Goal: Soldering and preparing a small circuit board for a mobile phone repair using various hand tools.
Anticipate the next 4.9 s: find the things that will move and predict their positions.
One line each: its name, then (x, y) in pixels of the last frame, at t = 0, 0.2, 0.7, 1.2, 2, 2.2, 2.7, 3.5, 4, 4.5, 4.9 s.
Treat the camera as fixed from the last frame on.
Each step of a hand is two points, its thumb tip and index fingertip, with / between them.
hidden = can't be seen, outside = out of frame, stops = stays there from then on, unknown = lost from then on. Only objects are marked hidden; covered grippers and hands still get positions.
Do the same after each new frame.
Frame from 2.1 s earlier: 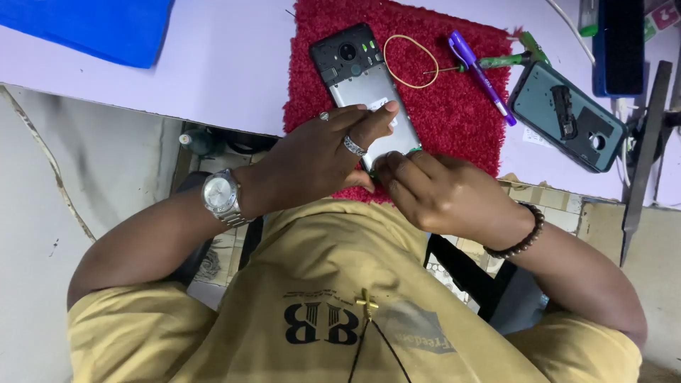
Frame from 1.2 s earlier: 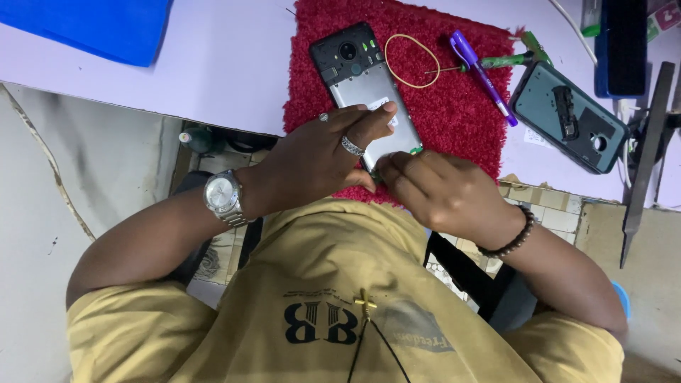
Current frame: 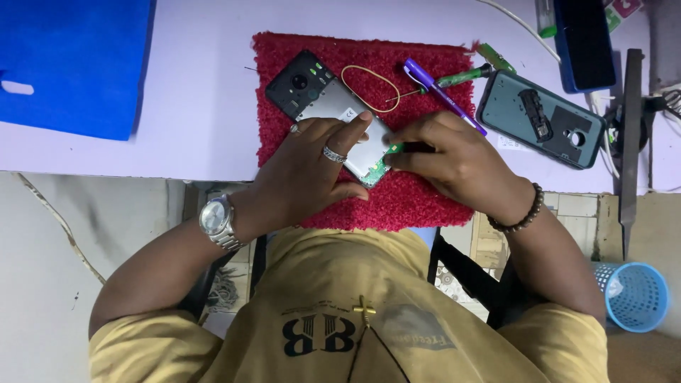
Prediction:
small bright green circuit board with charging port: (379, 168) (378, 169) (383, 172) (425, 162) (424, 162) (424, 162) (424, 162) (424, 162) (424, 162) (424, 162) (419, 167)
black plastic speaker cover: (535, 115) (535, 115) (535, 115) (535, 115) (546, 103) (562, 90) (581, 96) (573, 105) (558, 110) (546, 120) (546, 120)
right hand: (401, 155)/(390, 160) (395, 171)/(393, 162) (397, 181)/(389, 167) (452, 179)/(452, 175) (552, 119)/(568, 118) (565, 107)/(581, 109) (567, 109)/(569, 114) (571, 111)/(578, 122) (570, 115)/(575, 123) (524, 121)/(530, 132) (434, 161)/(421, 156)

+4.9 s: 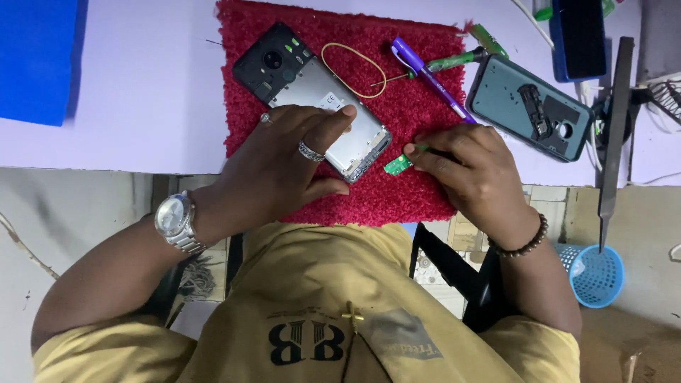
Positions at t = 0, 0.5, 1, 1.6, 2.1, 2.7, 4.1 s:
small bright green circuit board with charging port: (405, 161) (405, 164) (411, 155) (411, 155) (411, 155) (411, 155) (429, 160)
dark green circuit board with gold strip: (488, 41) (488, 41) (488, 41) (488, 41) (488, 41) hidden (370, 180)
flat metal file: (615, 140) (615, 140) (615, 140) (615, 140) (615, 140) (615, 140) (655, 122)
left hand: (345, 192)/(351, 113) (347, 193)/(351, 115) (351, 195)/(352, 115) (352, 202)/(403, 184) (361, 227)/(409, 159) (412, 256)/(442, 198) (411, 182)/(393, 177)
right hand: (422, 156)/(409, 150) (421, 164)/(411, 156) (403, 275)/(402, 245) (541, 254)/(526, 248) (563, 151)/(588, 134) (534, 34)/(524, 34) (639, 181)/(657, 178)

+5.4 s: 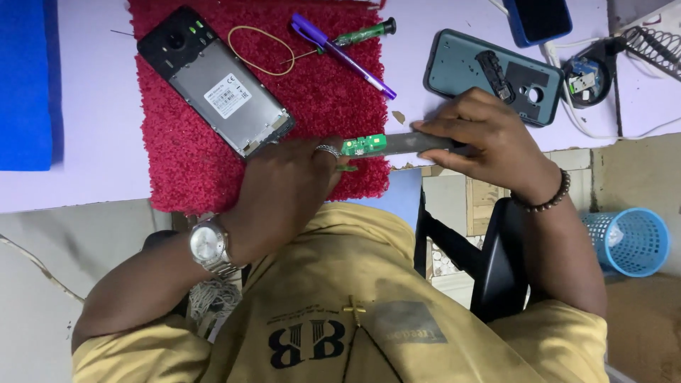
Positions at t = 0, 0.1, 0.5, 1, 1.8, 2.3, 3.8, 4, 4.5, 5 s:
small bright green circuit board with charging port: (363, 146) (363, 145) (344, 145) stops
dark green circuit board with gold strip: (345, 167) (344, 167) (317, 119) (366, 139) (380, 151) (388, 151) (386, 142) (383, 145) (382, 149) (360, 152)
flat metal file: (404, 143) (405, 142) (389, 144) (374, 143) stops
left hand: (342, 161)/(323, 179) (345, 160)/(338, 145) (304, 145)/(307, 114) (338, 161)/(349, 132) (349, 168)/(365, 154) (347, 170)/(372, 154) (349, 165)/(355, 151) (352, 166)/(358, 151) (352, 166)/(352, 166) (344, 159)/(341, 169)
right hand: (425, 160)/(417, 126) (426, 161)/(419, 123) (413, 160)/(414, 150) (378, 171)/(382, 131) (381, 152)/(376, 128) (385, 149)/(378, 126) (366, 157)/(382, 150) (366, 158)/(384, 155) (366, 163)/(376, 157) (353, 167)/(368, 150)

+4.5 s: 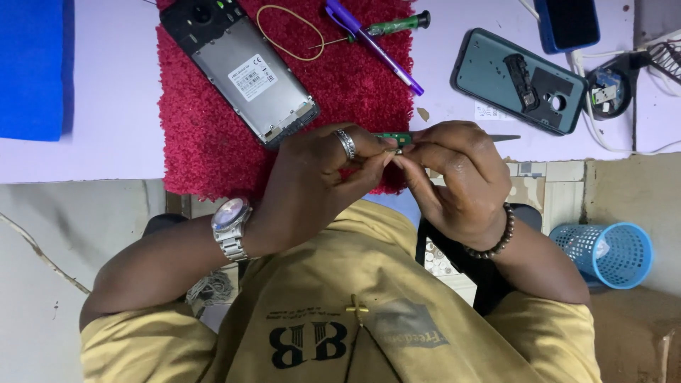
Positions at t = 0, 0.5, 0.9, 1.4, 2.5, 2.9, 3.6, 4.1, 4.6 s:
dark green circuit board with gold strip: (395, 146) (383, 144) (330, 111) (395, 137) (407, 146) (408, 148) (409, 151) stops
left hand: (385, 159)/(385, 159) (376, 152)/(372, 161) (315, 105)/(312, 102) (387, 184)/(385, 157) (387, 190)/(397, 165) (387, 194)/(398, 168) stops
right hand: (400, 157)/(411, 152) (383, 160)/(403, 144) (549, 65)/(553, 68) (406, 166)/(387, 177) (408, 167)/(397, 172) (409, 168)/(396, 174) (406, 171)/(397, 176) (407, 172)/(401, 180) (405, 174)/(402, 181)

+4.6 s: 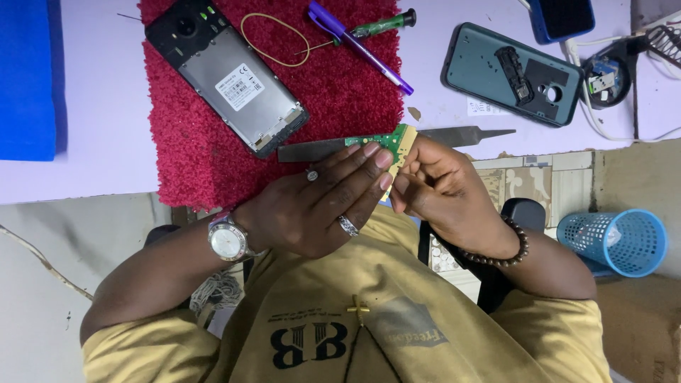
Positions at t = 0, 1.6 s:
dark green circuit board with gold strip: (398, 156) (338, 189)
left hand: (377, 201)/(386, 176) (356, 201)/(360, 175)

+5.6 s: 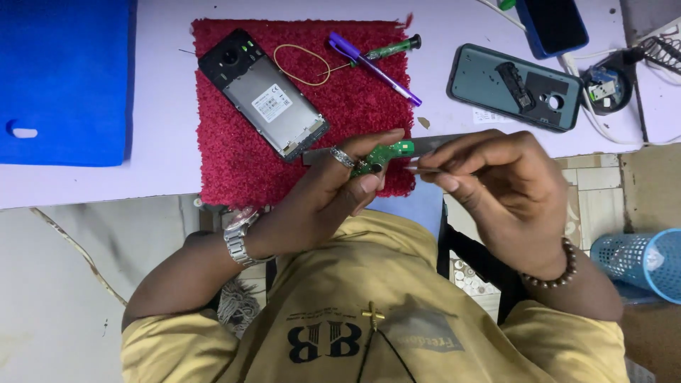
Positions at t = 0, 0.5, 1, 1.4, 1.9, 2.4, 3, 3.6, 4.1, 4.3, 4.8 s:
dark green circuit board with gold strip: (377, 160) (370, 153) (374, 163) (376, 164) (378, 163) (387, 171) (386, 173) (393, 177) (386, 164) (380, 159) (366, 135)
small razor blade: (424, 170) (383, 170) (394, 173) (391, 176) (389, 175) (390, 180) (387, 180) (388, 181) (380, 180) (379, 177) hidden
left hand: (376, 180)/(403, 137) (366, 171)/(398, 129) (368, 181)/(400, 142) (371, 181)/(400, 145) (373, 178)/(399, 143) (377, 181)/(407, 146) (376, 185)/(407, 145) (352, 201)/(406, 152) (363, 190)/(401, 133) (374, 185)/(392, 117) (363, 159)/(366, 97)
right hand: (447, 178)/(465, 167) (393, 182)/(397, 164) (410, 180)/(409, 174) (406, 185)/(405, 179) (405, 186)/(403, 178) (404, 187)/(402, 188) (401, 190)/(402, 182) (400, 188)/(401, 182) (397, 184)/(394, 179) (400, 182)/(393, 176) (415, 96)/(410, 82)

